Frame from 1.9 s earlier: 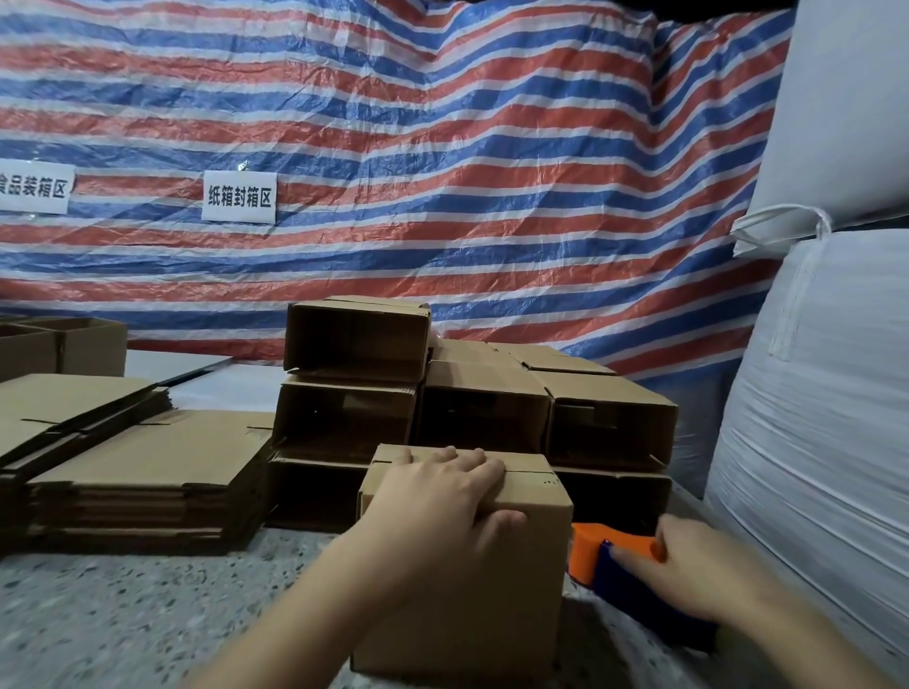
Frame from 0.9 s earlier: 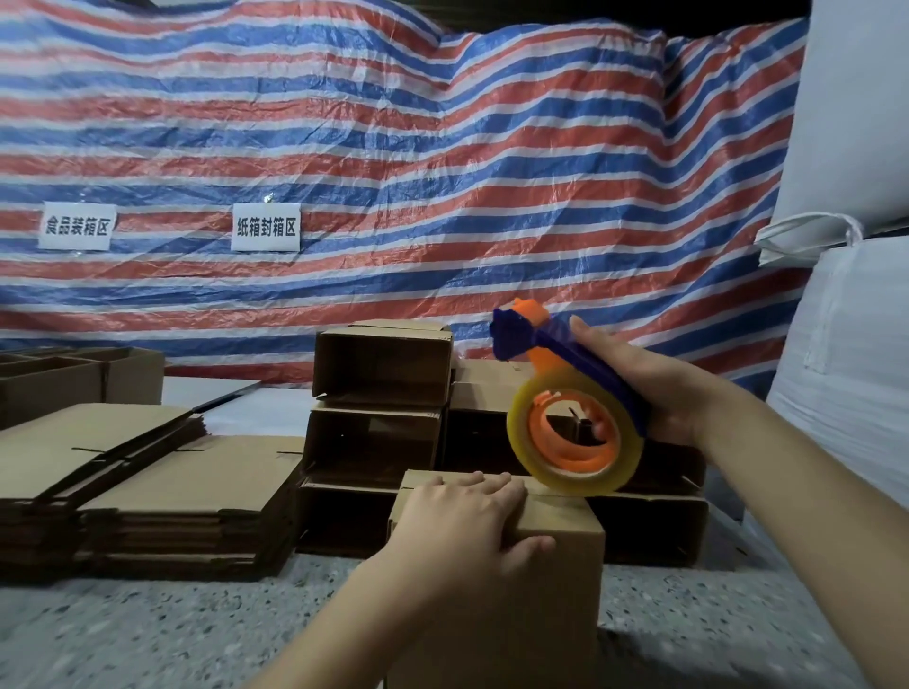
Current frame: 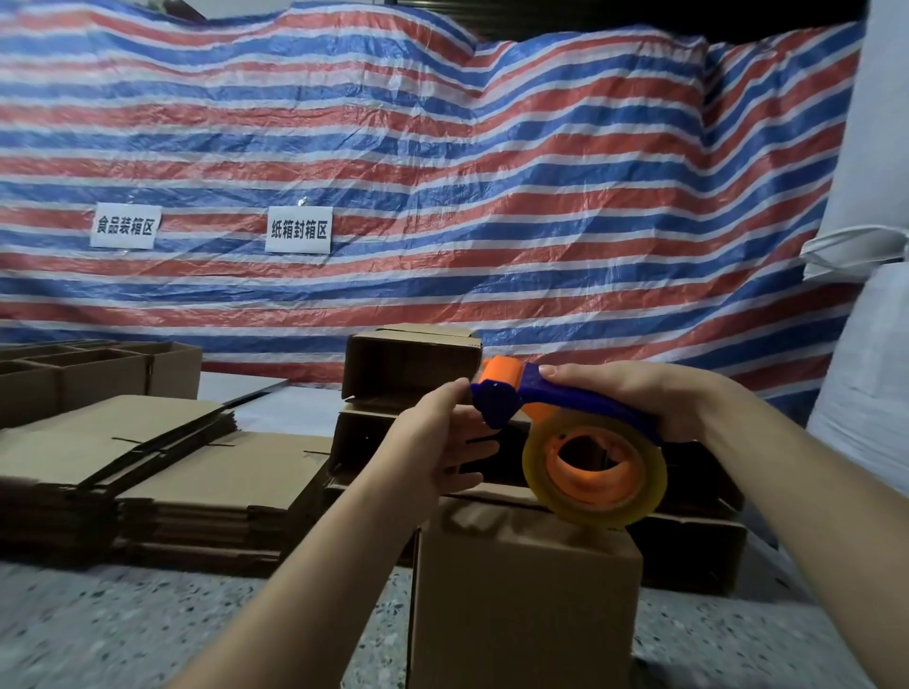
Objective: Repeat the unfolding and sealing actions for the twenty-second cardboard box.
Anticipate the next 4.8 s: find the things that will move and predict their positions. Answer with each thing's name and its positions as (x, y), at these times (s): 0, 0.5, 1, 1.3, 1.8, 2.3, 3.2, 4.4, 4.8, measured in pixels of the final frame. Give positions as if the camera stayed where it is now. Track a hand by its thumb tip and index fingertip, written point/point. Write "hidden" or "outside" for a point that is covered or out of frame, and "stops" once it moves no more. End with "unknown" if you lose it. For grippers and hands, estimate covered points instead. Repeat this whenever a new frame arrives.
orange and blue tape dispenser: (575, 440) (579, 438) (603, 453) (599, 458) (576, 462) (565, 463) (561, 467) (639, 473) (651, 476)
left hand: (468, 384)/(491, 422) (482, 397)/(493, 406) (438, 433)/(460, 442) (429, 417)/(446, 443) (417, 457)/(420, 499) (416, 475)/(418, 511) (417, 518)/(422, 531) (464, 495)/(456, 481) (552, 554)/(497, 485)
right hand: (540, 374)/(544, 407) (542, 370)/(544, 406) (546, 390)/(570, 412) (530, 400)/(570, 413) (502, 421)/(533, 427) (490, 425)/(525, 435) (483, 434)/(511, 437) (556, 454)/(610, 454) (561, 449)/(613, 450)

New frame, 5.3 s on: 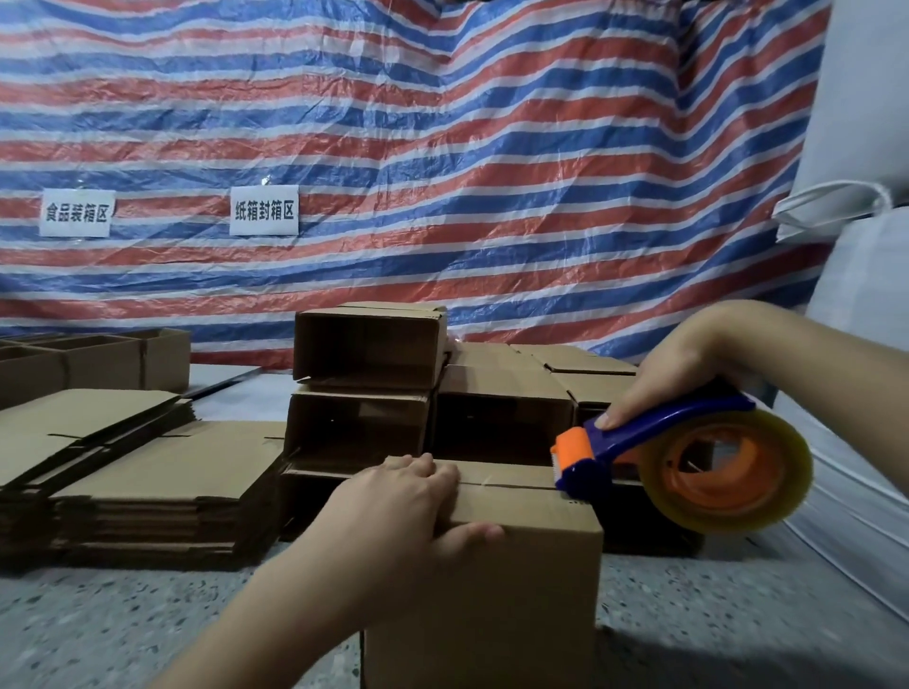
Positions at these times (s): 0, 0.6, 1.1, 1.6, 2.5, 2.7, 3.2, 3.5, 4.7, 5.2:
brown cardboard box: (481, 582) (478, 581) (482, 582) (484, 577) (480, 578) (481, 571) (485, 575) (488, 592) (501, 631) (503, 379)
orange and blue tape dispenser: (693, 457) (727, 470) (714, 512) (673, 577) (691, 590) stops
left hand: (502, 532)/(469, 465) (600, 557)/(542, 469) (620, 557)/(580, 502) (622, 541)/(606, 461) (625, 541)/(609, 459) (624, 541)/(608, 462) (593, 509)/(600, 439) (528, 422)/(527, 374) (419, 532)/(406, 545) unknown
right hand: (604, 438)/(654, 440) (651, 425)/(693, 444) (620, 496)/(679, 486) (619, 573)/(670, 580) (578, 508)/(547, 528) (590, 506)/(570, 513) unknown

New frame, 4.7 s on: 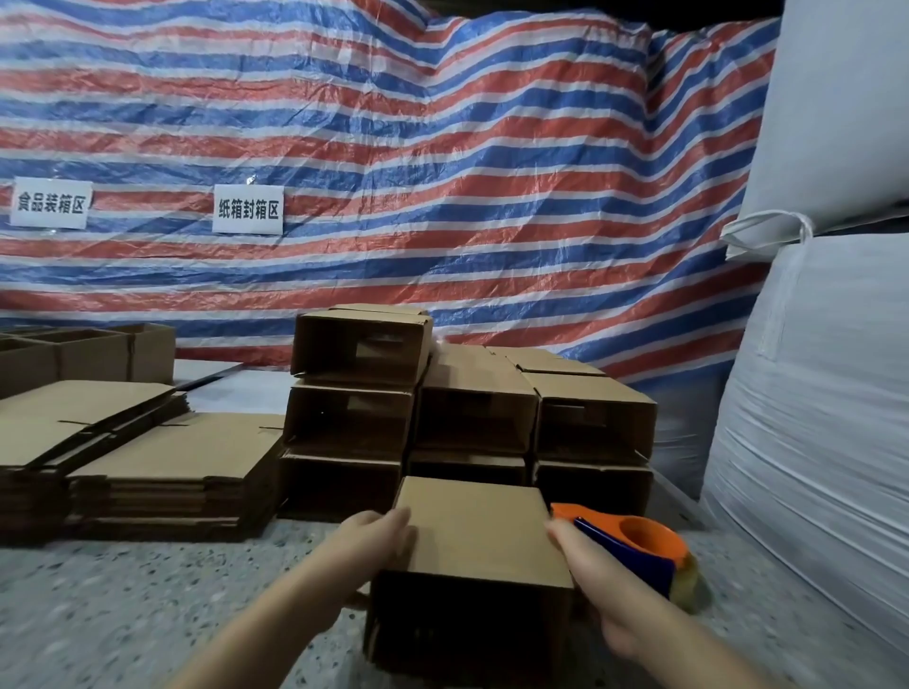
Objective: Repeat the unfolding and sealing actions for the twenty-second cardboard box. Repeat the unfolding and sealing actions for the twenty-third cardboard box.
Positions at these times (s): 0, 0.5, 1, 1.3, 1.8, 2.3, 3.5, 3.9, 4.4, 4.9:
brown cardboard box: (472, 575) (478, 376) (481, 290) (466, 323) stops
brown cardboard box: (185, 446) (185, 446) (185, 446) (185, 446) (185, 446) (185, 446) (189, 452) (202, 361) (292, 187) (455, 300)

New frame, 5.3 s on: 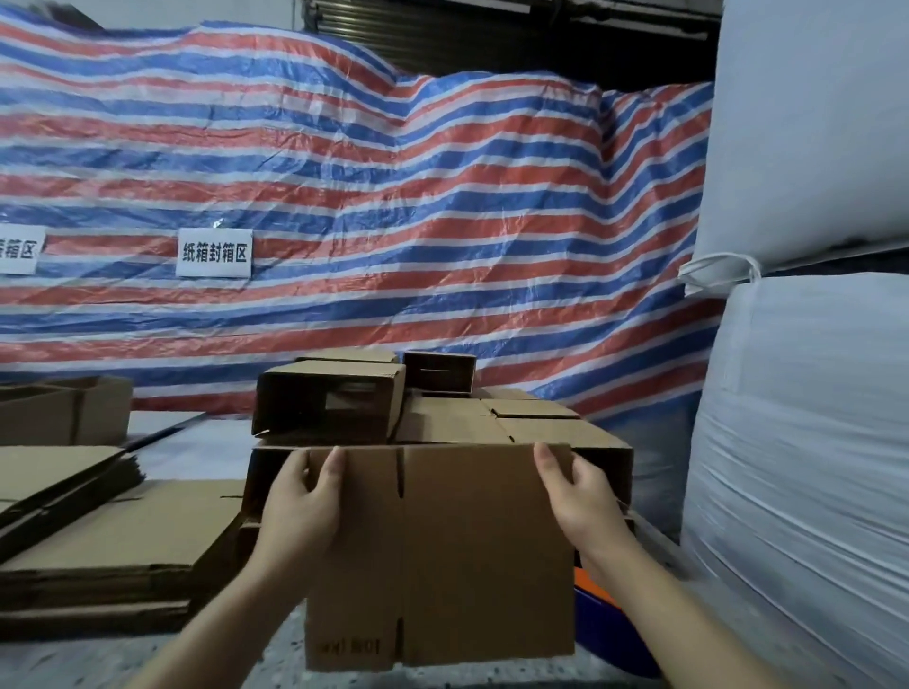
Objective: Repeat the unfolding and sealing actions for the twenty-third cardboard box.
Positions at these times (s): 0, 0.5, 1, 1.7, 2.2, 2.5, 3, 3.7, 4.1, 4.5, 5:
brown cardboard box: (440, 554) (429, 585) (431, 592) (443, 603) (446, 603) (445, 609) stops
left hand: (339, 443)/(346, 452) (340, 461)/(344, 479) (346, 469)/(327, 483) (369, 487)/(388, 515) (361, 472)/(405, 514) (385, 499)/(405, 520) (381, 510)/(367, 482) (374, 525)/(398, 534) (365, 513)/(399, 523) (389, 514)/(391, 534) (392, 522)/(379, 465)
right hand: (540, 441)/(527, 467) (534, 476)/(516, 490) (518, 465)/(495, 502) (532, 468)/(504, 474) (529, 482)/(491, 523) (538, 484)/(493, 520) (537, 492)/(494, 524) (518, 511)/(500, 535) (523, 512)/(503, 541) (521, 507)/(492, 516) (507, 524)/(501, 474)

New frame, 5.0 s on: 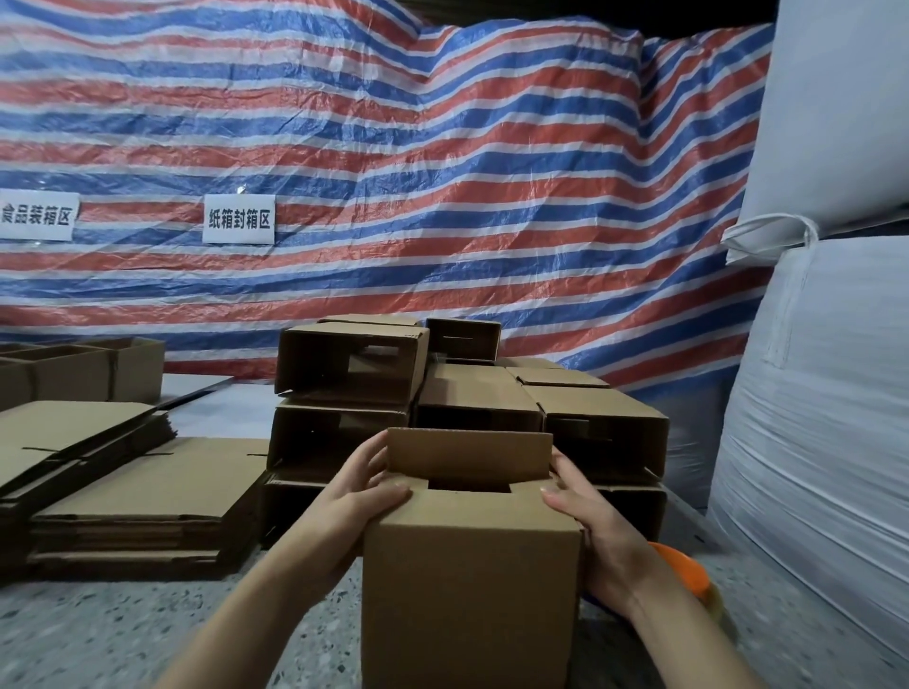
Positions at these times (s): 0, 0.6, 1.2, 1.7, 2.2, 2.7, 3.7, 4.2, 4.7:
orange and blue tape dispenser: (673, 585) (673, 585) (673, 585) (638, 579) (573, 407) (446, 427) (471, 433) (435, 447) (414, 458)
left hand: (415, 482)/(402, 425) (416, 481)/(417, 464) (536, 525)/(520, 468) (528, 508)/(520, 466) (490, 448)/(494, 449) (402, 387)/(448, 436) (377, 411)/(394, 422) (359, 458)/(359, 491) (387, 487)/(384, 529)
right hand: (536, 489)/(530, 438) (540, 488)/(525, 503) (583, 470)/(582, 477) (596, 585)/(631, 594) (586, 341)/(580, 385) (492, 374)/(508, 398) (504, 387)/(528, 405) (460, 408)/(499, 415) (457, 414)/(494, 422)

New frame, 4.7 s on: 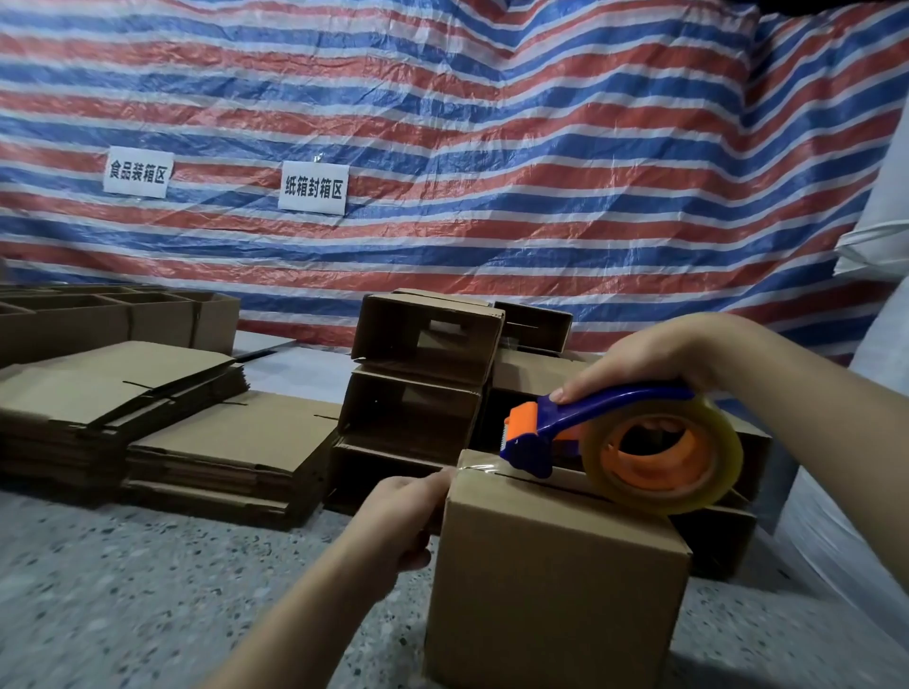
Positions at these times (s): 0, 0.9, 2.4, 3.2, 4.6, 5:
brown cardboard box: (558, 572) (559, 575) (561, 576) (548, 576) (536, 583) (553, 585)
orange and blue tape dispenser: (636, 446) (638, 444) (863, 522) outside (799, 652) (799, 652)
left hand: (464, 468)/(457, 510) (535, 478)/(500, 442) (617, 554)/(573, 473) (706, 573)/(662, 476) (676, 477)/(667, 426) (440, 499)/(458, 472)
right hand: (554, 401)/(585, 415) (549, 397)/(580, 414) (753, 474)/(793, 505) (809, 491)/(864, 524) outside (643, 573)/(653, 497)

